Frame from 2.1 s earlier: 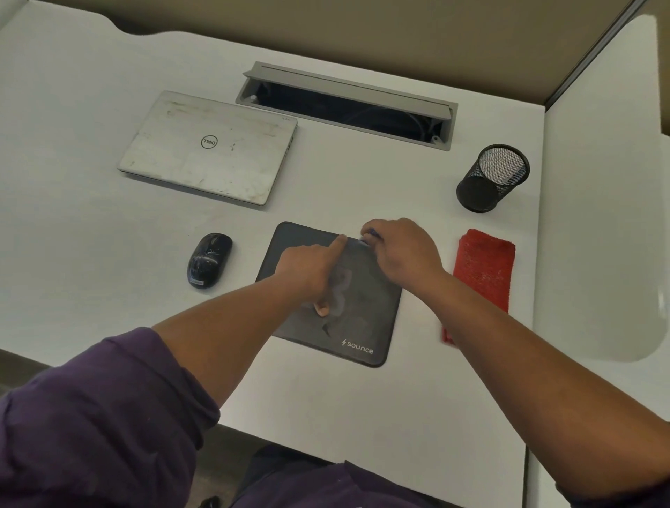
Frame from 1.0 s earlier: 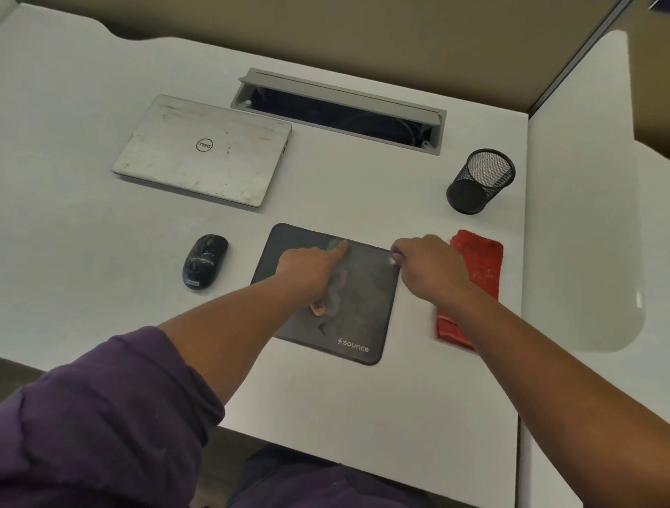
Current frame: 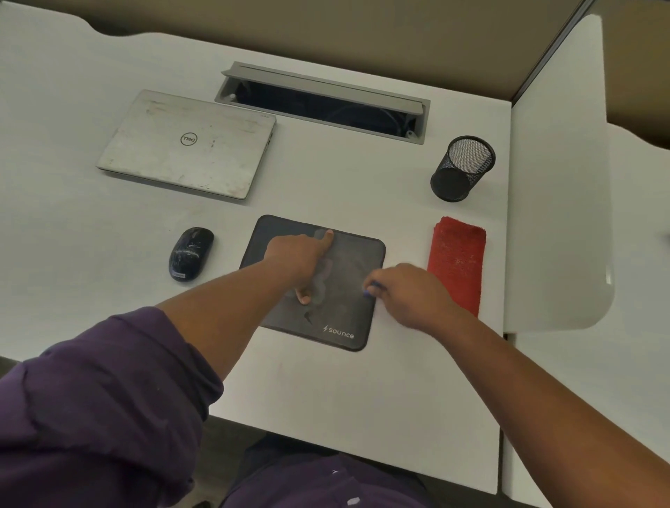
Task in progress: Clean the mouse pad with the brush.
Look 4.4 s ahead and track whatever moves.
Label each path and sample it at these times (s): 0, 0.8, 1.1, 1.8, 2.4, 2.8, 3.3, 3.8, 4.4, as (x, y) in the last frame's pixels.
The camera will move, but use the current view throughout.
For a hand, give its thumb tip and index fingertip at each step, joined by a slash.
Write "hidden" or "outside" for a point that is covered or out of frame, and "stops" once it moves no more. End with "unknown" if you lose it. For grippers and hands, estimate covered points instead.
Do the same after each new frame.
small blue brush: (375, 286) (356, 258) (320, 279) (305, 278) (312, 315) (343, 307) (371, 305) (375, 273) (374, 237)
left hand: (304, 302)/(330, 226) (309, 302)/(316, 225) (302, 281)/(296, 225) (271, 277)/(279, 238) (277, 287)/(298, 258) (297, 294)/(325, 265) (312, 289)/(328, 267) (314, 285)/(327, 273) (306, 286)/(322, 263)
right hand: (367, 292)/(364, 296) (354, 258)/(345, 257) (319, 274)/(315, 280) (299, 283)/(295, 288) (314, 305)/(311, 311) (336, 315)/(336, 325) (367, 307)/(365, 313) (372, 274)/(361, 268) (385, 243)/(379, 248)

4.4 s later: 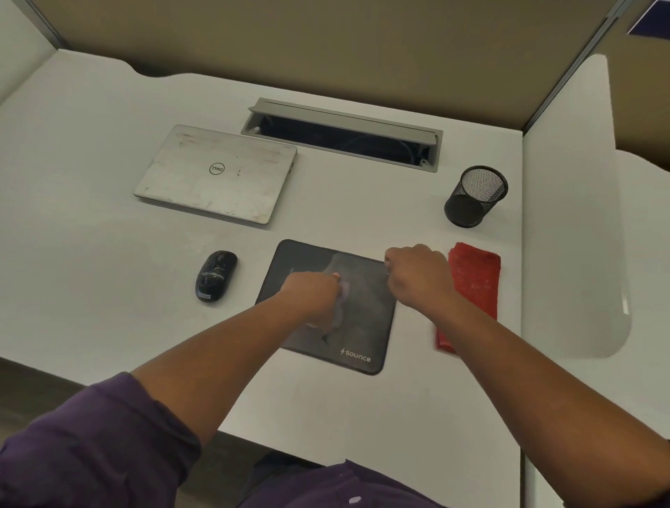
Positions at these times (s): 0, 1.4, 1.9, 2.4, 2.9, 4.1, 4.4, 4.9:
small blue brush: (389, 263) (373, 341) (344, 347) (314, 311) (306, 319) (370, 346) (359, 341) (303, 314)
left hand: (323, 309)/(338, 287) (329, 324)/(347, 292) (277, 355)/(307, 332) (269, 359)/(298, 346) (261, 357)/(285, 346) (311, 346)/(306, 346) (311, 346)/(311, 345) (240, 317)/(247, 293)
right hand: (400, 268)/(394, 273) (371, 338)/(361, 341) (340, 340)/(343, 352) (307, 320)/(304, 323) (300, 321)/(298, 327) (371, 348)/(369, 354) (354, 348)/(352, 354) (305, 310)/(300, 318)

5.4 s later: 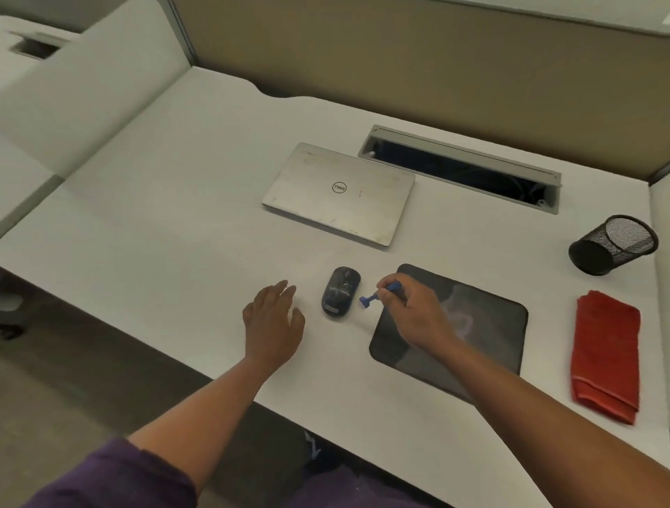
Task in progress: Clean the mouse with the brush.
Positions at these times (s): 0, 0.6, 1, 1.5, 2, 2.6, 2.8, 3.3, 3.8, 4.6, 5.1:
small blue brush: (380, 294) (365, 275) (375, 267) (373, 261) (369, 253) (370, 249) (365, 268) (366, 265) (361, 270) (354, 273) (354, 269)
left hand: (292, 310)/(289, 288) (291, 297)/(281, 283) stops
right hand: (379, 289)/(377, 291) (371, 266)/(367, 269) (375, 258)/(372, 260) (376, 252)/(374, 255) (372, 242)/(371, 245) (371, 244)/(368, 246) (371, 257)/(369, 259) (370, 256)/(369, 257) (365, 261)/(362, 263) (358, 268)/(355, 272) (357, 267)/(353, 269)

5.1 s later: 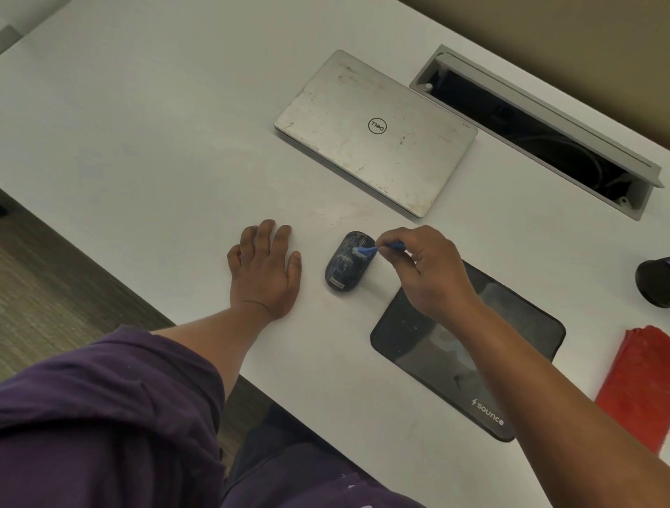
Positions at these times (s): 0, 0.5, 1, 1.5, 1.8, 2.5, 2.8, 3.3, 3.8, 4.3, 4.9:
small blue brush: (380, 248) (386, 256) (371, 270) (367, 262) (362, 279) (373, 271) (361, 291) (362, 275) (386, 250) (391, 248) (389, 234)
right hand: (385, 246)/(379, 247) (385, 247)/(380, 253) (371, 265)/(368, 270) (370, 262)/(364, 264) (364, 281)/(357, 283) (379, 271)/(374, 279) (360, 286)/(358, 293) (366, 278)/(360, 280) (395, 243)/(389, 247) (401, 232)/(395, 237) (390, 228)/(386, 231)

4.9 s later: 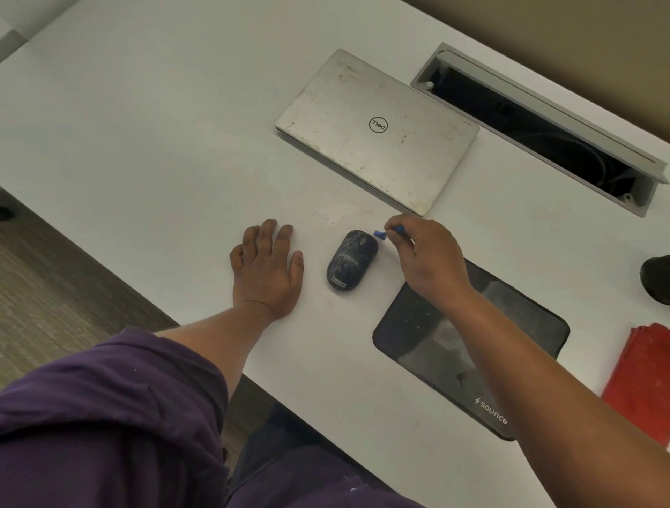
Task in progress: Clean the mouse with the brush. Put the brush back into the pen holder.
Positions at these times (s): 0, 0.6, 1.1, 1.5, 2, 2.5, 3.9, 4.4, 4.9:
small blue brush: (390, 231) (381, 250) (382, 260) (359, 290) (352, 288) (369, 303) (615, 376) outside outside
left hand: (292, 255)/(283, 230) (292, 254)/(283, 230) (292, 255)/(284, 231) (293, 255)/(283, 231) (292, 256)/(283, 231) (292, 257)/(283, 232) (536, 359)/(535, 331) (560, 336)/(551, 313) outside
right hand: (392, 225)/(388, 229) (389, 250)/(383, 255) (387, 256)/(381, 261) (361, 286)/(359, 293) (359, 299)/(352, 295) (365, 310)/(357, 302) outside outside outside

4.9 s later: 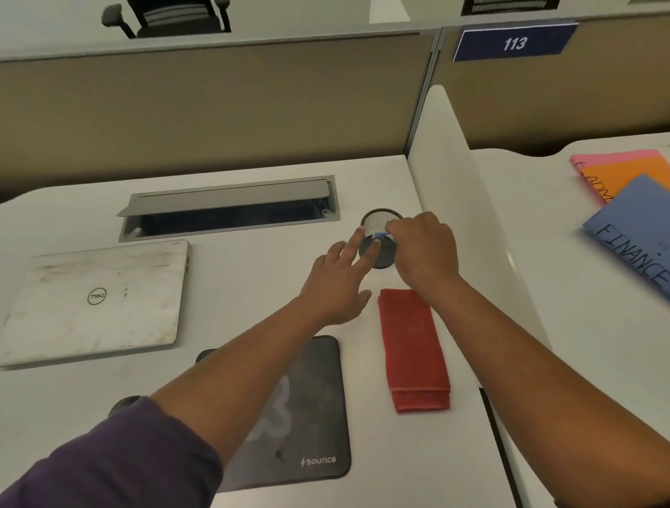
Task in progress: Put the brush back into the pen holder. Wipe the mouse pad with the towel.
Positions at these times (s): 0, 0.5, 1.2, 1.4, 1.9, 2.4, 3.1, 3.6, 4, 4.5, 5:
folded red towel: (414, 349) (414, 349) (406, 377) (397, 394) (347, 446) (303, 455) (287, 397) (281, 385) (275, 374) (243, 425) (266, 393)
left hand: (369, 289)/(373, 240) (365, 280)/(360, 240) (400, 368)/(397, 364) (396, 371)/(391, 373) (320, 409)/(330, 403) (273, 461)/(293, 437) (162, 412)/(197, 380) (158, 407)/(199, 374) (156, 402)/(199, 366) (153, 405)/(200, 373) (153, 405)/(201, 377)
right hand: (405, 243)/(394, 238) (397, 248)/(388, 230) (413, 380)/(419, 341) (413, 377)/(424, 354) (344, 414)/(318, 419) (288, 413)/(253, 433) (240, 410)/(255, 375) (239, 391)/(235, 376) (236, 375)/(236, 362) (198, 433)/(206, 417) (222, 380)/(225, 367)

